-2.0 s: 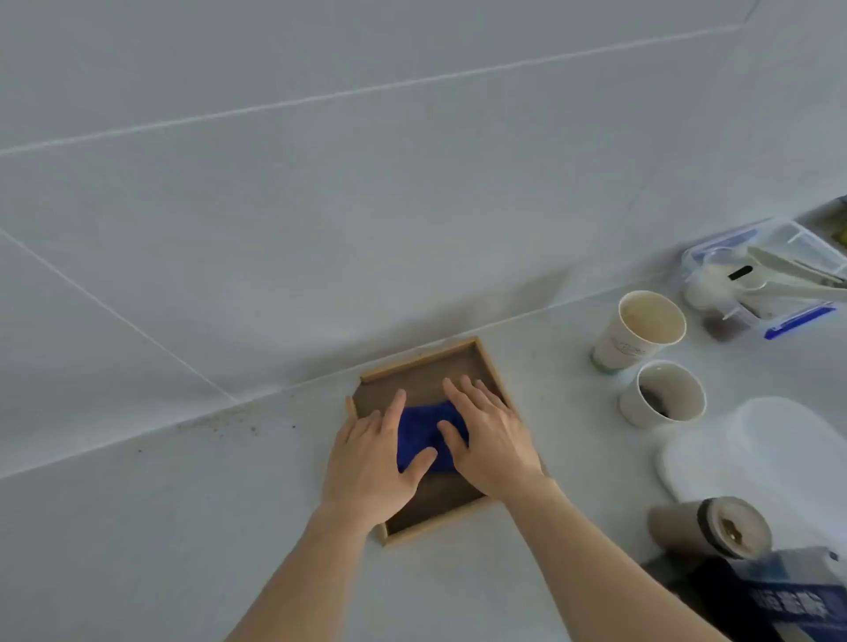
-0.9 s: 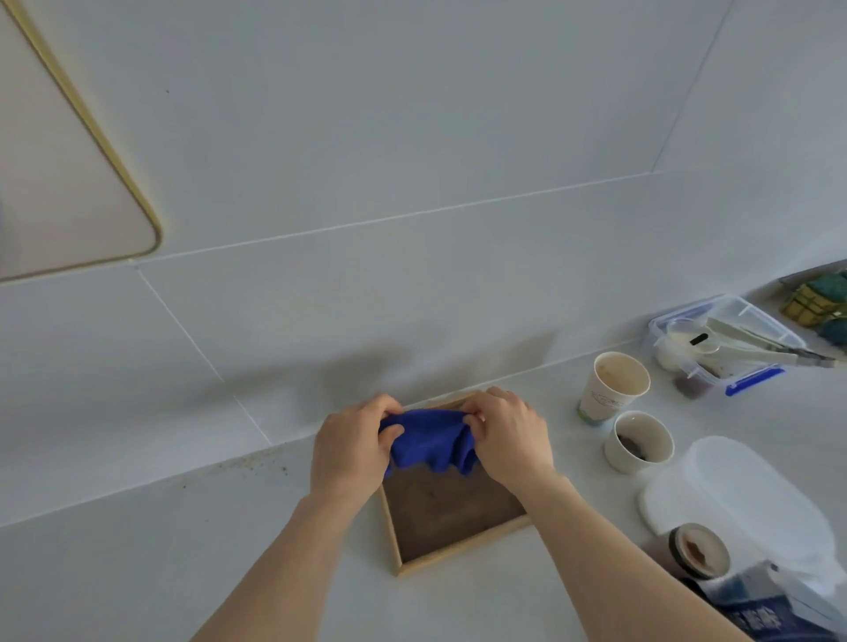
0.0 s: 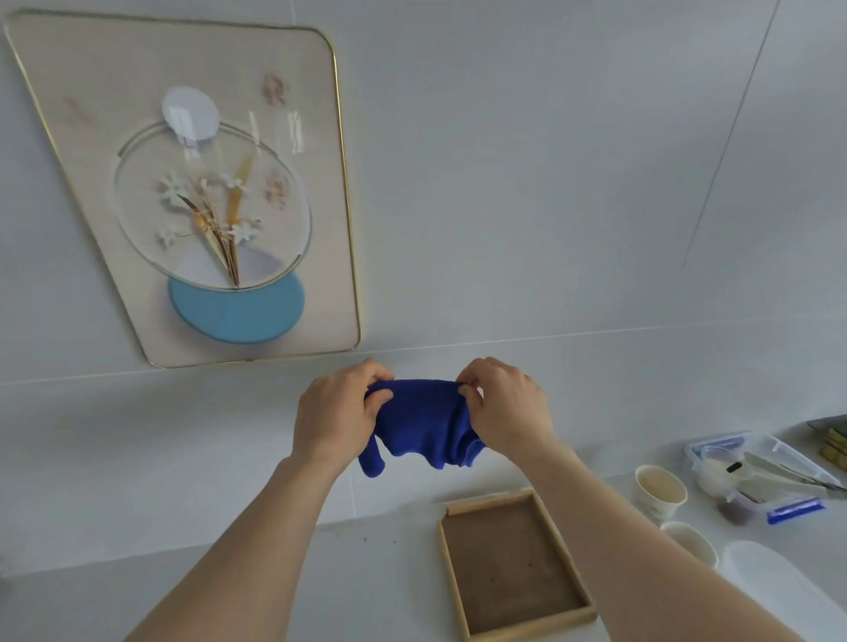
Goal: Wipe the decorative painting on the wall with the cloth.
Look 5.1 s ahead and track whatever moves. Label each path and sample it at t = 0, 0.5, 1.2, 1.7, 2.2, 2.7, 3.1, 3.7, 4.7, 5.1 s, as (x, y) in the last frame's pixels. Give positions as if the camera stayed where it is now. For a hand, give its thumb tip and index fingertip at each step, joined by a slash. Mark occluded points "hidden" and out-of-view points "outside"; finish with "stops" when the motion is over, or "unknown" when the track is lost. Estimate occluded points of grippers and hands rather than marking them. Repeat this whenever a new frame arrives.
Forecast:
blue cloth: (422, 420) (303, 386) (225, 295) (241, 153) (263, 159) (267, 184) (283, 240) (272, 61) (289, 226) (289, 298)
left hand: (382, 385)/(387, 379) (260, 340)/(265, 334) (195, 263)/(193, 247) (195, 165)/(177, 126) (224, 176)/(207, 120) (212, 168)/(200, 115) stops
right hand: (475, 380)/(462, 384) (372, 333)/(363, 337) (299, 231)/(285, 231) (314, 94)/(302, 88) (261, 123)/(281, 93) (264, 194)/(258, 147) (283, 245)/(264, 223) (282, 39)/outside (296, 240)/(251, 214) (288, 315)/(256, 307)

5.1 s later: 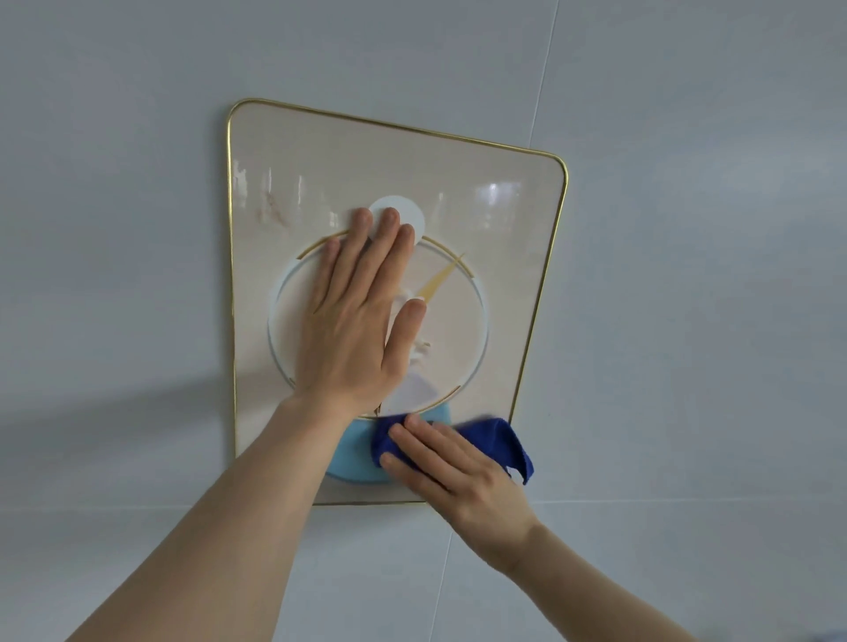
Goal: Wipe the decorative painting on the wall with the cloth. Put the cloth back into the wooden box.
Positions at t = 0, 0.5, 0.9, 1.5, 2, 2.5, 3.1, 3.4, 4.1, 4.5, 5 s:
blue cloth: (450, 446) (507, 515) (437, 247) (333, 174) (329, 200) (340, 241) (431, 359) (480, 476) (431, 605) (388, 628) (398, 632)
left hand: (412, 291)/(399, 224) (379, 303)/(365, 237) (281, 310)/(236, 234) (277, 315)/(249, 250) (279, 318)/(248, 255) (278, 318)/(245, 259) (280, 319)/(243, 257) (280, 320)/(245, 257) (406, 549)/(398, 519) (328, 598)/(333, 588) (321, 566)/(314, 566)
right hand: (435, 461)/(394, 445) (504, 479)/(466, 422) (453, 232)/(477, 161) (299, 185)/(274, 119) (318, 226)/(252, 177) (322, 267)/(265, 235) (436, 377)/(376, 348) (494, 489)/(442, 476) (472, 565)/(461, 504) (429, 583)/(434, 550) (482, 610)/(490, 625)

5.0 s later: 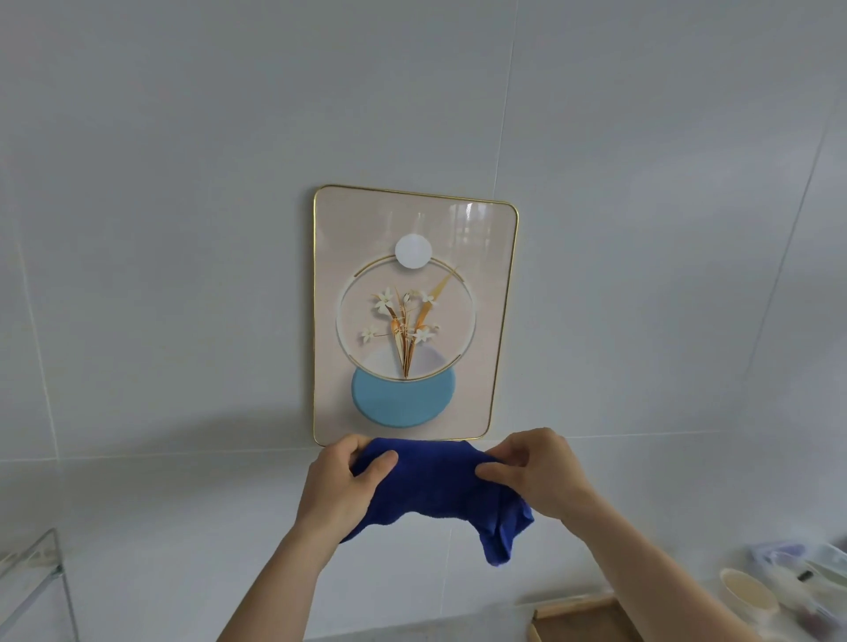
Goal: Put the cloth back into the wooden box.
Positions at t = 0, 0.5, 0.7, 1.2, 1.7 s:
blue cloth: (435, 482) (463, 476) (485, 477) (580, 507) (622, 575)
left hand: (388, 451)/(383, 452) (412, 445)/(408, 449) (430, 453)/(433, 446) (527, 480)/(533, 474) (587, 565)/(589, 562)
right hand: (482, 471)/(486, 471) (521, 453)/(518, 457) (541, 454)/(539, 456) (629, 494)/(624, 493) (655, 564)/(653, 565)

